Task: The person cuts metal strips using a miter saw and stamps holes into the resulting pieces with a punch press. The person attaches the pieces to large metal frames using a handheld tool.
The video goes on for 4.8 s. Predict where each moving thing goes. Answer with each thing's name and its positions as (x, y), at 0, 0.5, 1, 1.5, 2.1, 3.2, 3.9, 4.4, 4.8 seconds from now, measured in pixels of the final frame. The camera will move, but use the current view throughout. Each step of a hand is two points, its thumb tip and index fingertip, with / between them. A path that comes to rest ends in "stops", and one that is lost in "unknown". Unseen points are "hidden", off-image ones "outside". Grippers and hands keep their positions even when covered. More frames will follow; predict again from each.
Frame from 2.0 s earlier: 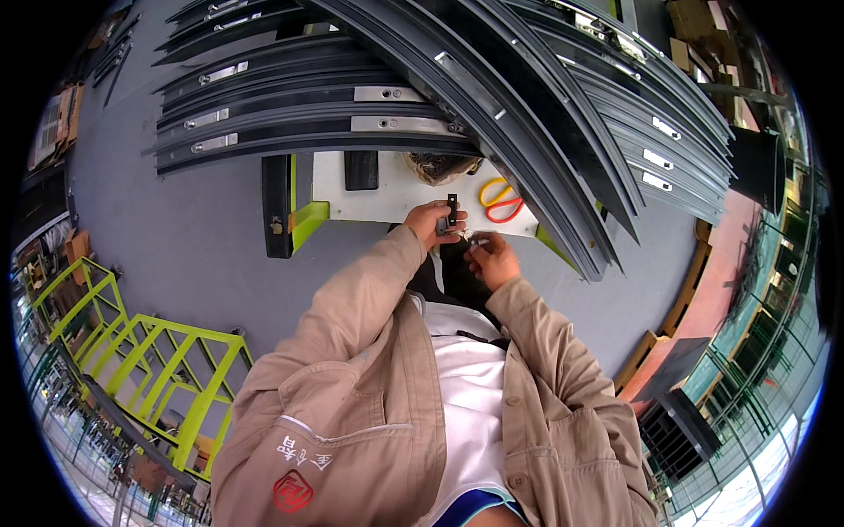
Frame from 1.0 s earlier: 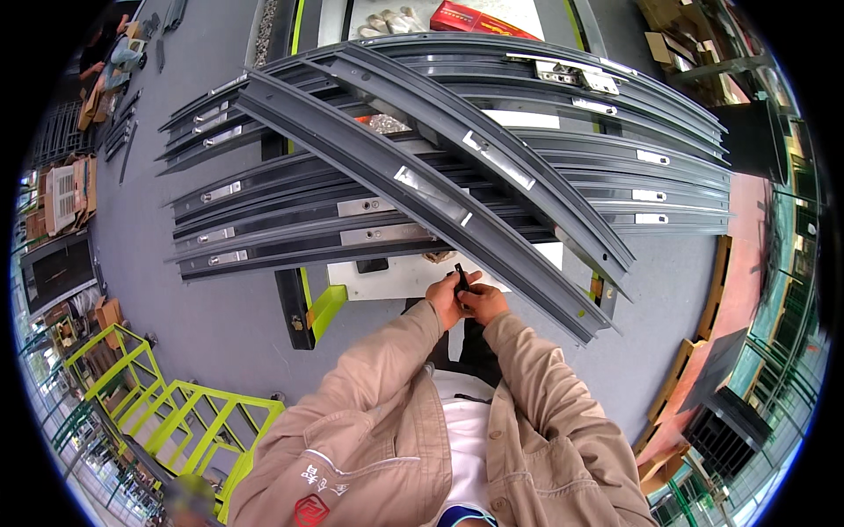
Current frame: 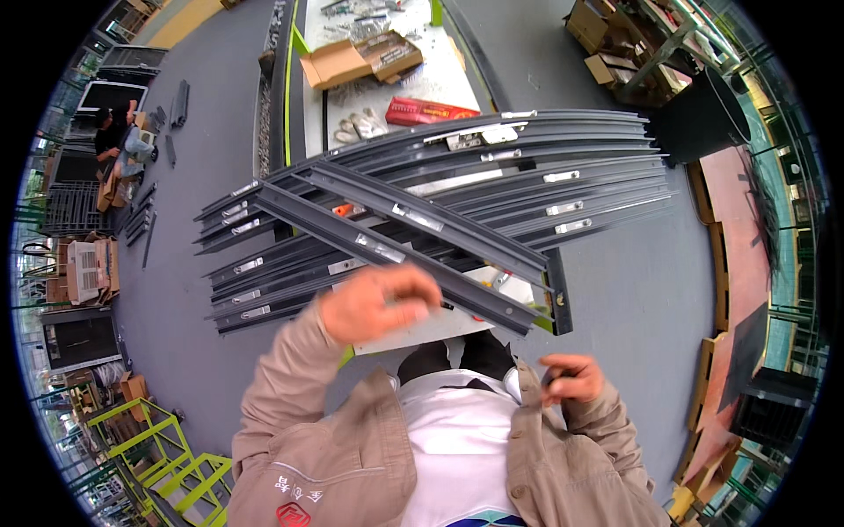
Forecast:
dark gray mitered metal profile: (417, 217) (417, 222) (328, 216) (270, 340) (254, 342) (255, 334) (272, 297) (260, 310) (272, 327)
silver lock body: (480, 136) (477, 137) (472, 137) (618, 243) (279, 412) (259, 350) hidden hidden (262, 335)
left hand: (424, 315)/(438, 296) (377, 219)/(401, 191) (296, 249)/(295, 187) (310, 413)/(311, 366) (280, 387)/(240, 357) (286, 379)/(245, 343) (307, 365)/(272, 321) (300, 367)/(265, 323) (299, 367)/(275, 323)
right hand: (557, 379)/(547, 371) (513, 141)/(509, 129) (504, 142)/(497, 129) (640, 236)/(610, 235) (295, 427)/(299, 413) (273, 366)/(284, 354) (276, 375)/(283, 359) (273, 359)/(285, 345) (271, 353)/(292, 329)

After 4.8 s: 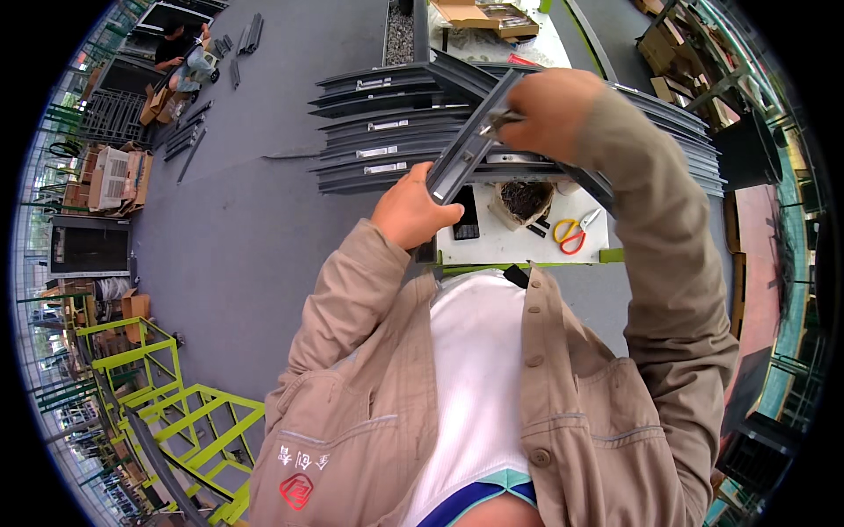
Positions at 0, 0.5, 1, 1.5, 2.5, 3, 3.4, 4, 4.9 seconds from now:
dark gray mitered metal profile: (468, 142) (483, 133) (586, 95) (517, 83) (635, 105) (635, 105) (635, 115) (644, 111) (629, 104)
dark gray mitered metal profile: (559, 133) (559, 133) (559, 133) (537, 118) (474, 127) (515, 125) (521, 131) (528, 131) (521, 130)
silver lock body: (496, 123) (657, 146) (656, 140) (664, 144) stops
left hand: (455, 209)/(429, 167) (457, 197)/(437, 161) (483, 192)/(453, 169) (467, 169)/(433, 146) (509, 124)/(477, 132) (511, 149)/(514, 113) (525, 153)/(539, 109) (540, 164)/(558, 118) (482, 179)/(480, 172)
right hand: (514, 133)/(532, 125) (660, 146)/(664, 156) (658, 150)/(666, 155) (568, 161)/(588, 158) (549, 178)/(564, 173) (591, 157)/(603, 155) (647, 171)/(642, 173) (684, 177)/(676, 171) (631, 193)/(621, 196)

